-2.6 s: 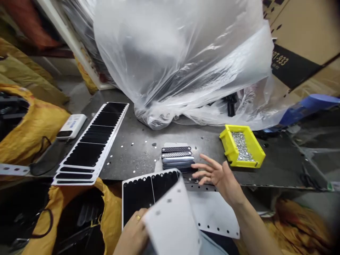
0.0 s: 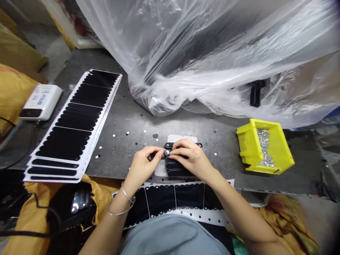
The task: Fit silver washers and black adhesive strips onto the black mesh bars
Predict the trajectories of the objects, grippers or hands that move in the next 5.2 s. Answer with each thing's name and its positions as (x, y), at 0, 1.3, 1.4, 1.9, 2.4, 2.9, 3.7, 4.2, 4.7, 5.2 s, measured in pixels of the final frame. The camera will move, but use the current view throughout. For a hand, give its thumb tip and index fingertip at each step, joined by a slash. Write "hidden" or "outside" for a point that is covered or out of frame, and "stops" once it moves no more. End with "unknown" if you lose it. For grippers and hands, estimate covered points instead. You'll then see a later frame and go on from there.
bunch of black mesh bars: (182, 161) (182, 161) (182, 161) (182, 161) (182, 161) (182, 161) (182, 161) (182, 161) (182, 161) (190, 157)
black adhesive strip: (174, 152) (185, 152) stops
black adhesive strip: hidden hidden hidden hidden (226, 200) (305, 227) (171, 145) (170, 145) (181, 144) (193, 144)
right hand: (170, 156)/(166, 156) (234, 153)/(234, 152) (240, 161)/(240, 159) (235, 186)/(230, 184) (224, 190)/(222, 183) (302, 215)/(301, 208) (172, 148)/(167, 147) (174, 148)/(169, 147) (195, 143)/(192, 143) (205, 142)/(201, 139)

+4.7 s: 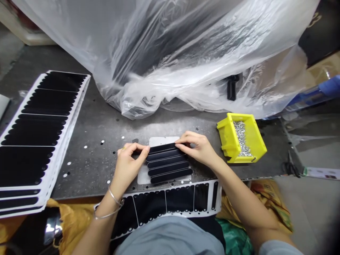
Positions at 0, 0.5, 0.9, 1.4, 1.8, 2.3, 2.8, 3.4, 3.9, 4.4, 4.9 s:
sheet full of black adhesive strips: (164, 204) (164, 204) (164, 204) (165, 206) (166, 205) (144, 232) (185, 237) hidden hidden hidden hidden
nearly empty white backing sheet: (212, 228) (212, 228) (212, 228) (212, 228) (212, 228) (189, 220) (179, 216) (200, 207) (177, 220) (174, 219) (178, 215)
bunch of black mesh bars: (168, 163) (174, 160) (192, 162) (174, 157) stops
black adhesive strip: (163, 148) (175, 146) hidden hidden hidden hidden hidden hidden hidden hidden hidden
black adhesive strip: hidden hidden hidden hidden hidden hidden hidden (177, 230) (164, 178) (164, 174) (168, 173)
left hand: (148, 148)/(148, 153) (177, 175)/(167, 140) (192, 183)/(175, 139) (138, 199)/(136, 189) (120, 205)/(116, 205) (147, 247)/(153, 222) (144, 220)/(150, 219) (159, 190)/(155, 199) (151, 183)/(153, 178) (156, 175)/(155, 180) (156, 175)/(154, 180)
right hand: (177, 145)/(174, 146) (187, 143)/(184, 139) (192, 197)/(197, 133) (191, 178)/(189, 164) (224, 185)/(221, 185) (208, 201)/(201, 195) (183, 202)/(167, 204) (182, 218)/(173, 213) (170, 180)/(161, 174) (168, 179)/(161, 179) (179, 180)/(170, 174)

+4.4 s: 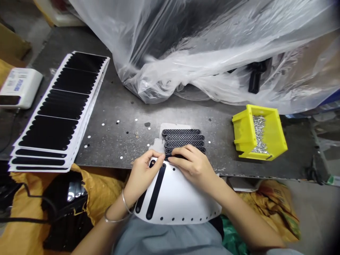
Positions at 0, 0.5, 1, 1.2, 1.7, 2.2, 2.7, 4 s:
nearly empty white backing sheet: (178, 197) (181, 195) (179, 195) (179, 196) (179, 196) (180, 195) (181, 198) (180, 188)
black adhesive strip: (171, 157) (176, 157) (175, 157) (176, 159) (175, 159) (182, 156) stops
black adhesive strip: (156, 191) (156, 191) (156, 191) (156, 191) (156, 191) (156, 191) (156, 191) (181, 150)
left hand: (163, 157)/(163, 161) (164, 157)/(162, 162) (163, 156)/(164, 158) (163, 156)/(165, 157) (165, 156)/(165, 159) (165, 157)/(161, 162) (167, 161)/(163, 155) (166, 149)/(162, 155)
right hand: (175, 161)/(169, 160) (186, 163)/(178, 157) (188, 160)/(179, 156) (189, 165)/(180, 161) (189, 165)/(180, 162) (200, 159)/(195, 157) (187, 173)/(183, 162) (201, 149)/(197, 148)

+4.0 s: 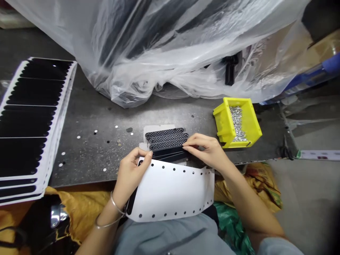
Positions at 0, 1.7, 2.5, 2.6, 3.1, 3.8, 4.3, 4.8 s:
sheet full of black adhesive strips: hidden (166, 187) (166, 187) (166, 187) (166, 187) (166, 187) (165, 192) (156, 192)
black adhesive strip: (132, 198) hidden (158, 146) (158, 146) (166, 147) (179, 142) (168, 145) (168, 145)
black adhesive strip: hidden (202, 184) (202, 184) (202, 184) (202, 184) (202, 184) (211, 194) (216, 182)
left hand: (151, 153)/(149, 160) (187, 221)/(186, 182) (148, 148)/(151, 149) (148, 148)/(151, 149) (149, 146)/(149, 151) (177, 159)/(176, 141) (195, 179)/(205, 167) (197, 170)/(200, 169)
right hand: (186, 148)/(182, 148) (232, 174)/(227, 178) (165, 152)/(155, 151) (164, 152)/(155, 151) (177, 147)/(172, 144) (207, 142)/(202, 139) (203, 182)/(200, 181) (227, 188)/(229, 185)

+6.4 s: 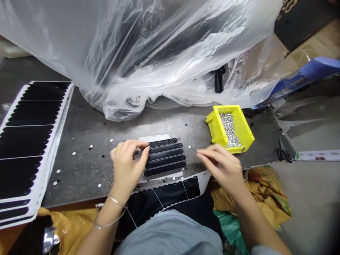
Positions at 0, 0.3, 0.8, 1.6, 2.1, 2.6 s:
sheet full of black adhesive strips: (157, 199) (158, 200) (159, 197) (159, 199) (165, 197) (165, 197)
black adhesive strip: (165, 147) (172, 146) (163, 149) stops
black adhesive strip: hidden (197, 183) (220, 181) (225, 148) (144, 147) (156, 144)
left hand: (150, 146)/(150, 145) (175, 136)/(172, 140) (132, 144)/(134, 138) (184, 196)/(196, 190) (136, 143)/(143, 145) (141, 144)/(143, 147)
right hand: (199, 157)/(193, 153) (196, 181)/(191, 172) (222, 171)/(224, 170) (225, 152)/(226, 136) (146, 150)/(145, 149) (165, 141)/(164, 141)

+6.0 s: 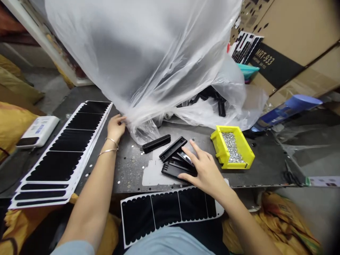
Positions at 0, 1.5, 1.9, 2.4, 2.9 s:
black mesh bar: (157, 144) (154, 154) (159, 161) (163, 164) (158, 168)
black mesh bar: (177, 172) (170, 173) (175, 178) (162, 173) (156, 177)
black mesh bar: (182, 164) (175, 160) (175, 160) (189, 168) (195, 181)
black mesh bar: (187, 157) (196, 154) stops
large clear plastic bag: (157, 64) (168, 82) stops
left hand: (126, 118)/(126, 114) (152, 165)/(149, 151) (155, 169)/(158, 157) (159, 177)/(162, 160) (154, 180)/(157, 164)
right hand: (181, 174)/(183, 151) (171, 170)/(172, 168) (187, 181)/(182, 175) (192, 174)/(184, 166) (206, 171)/(201, 172)

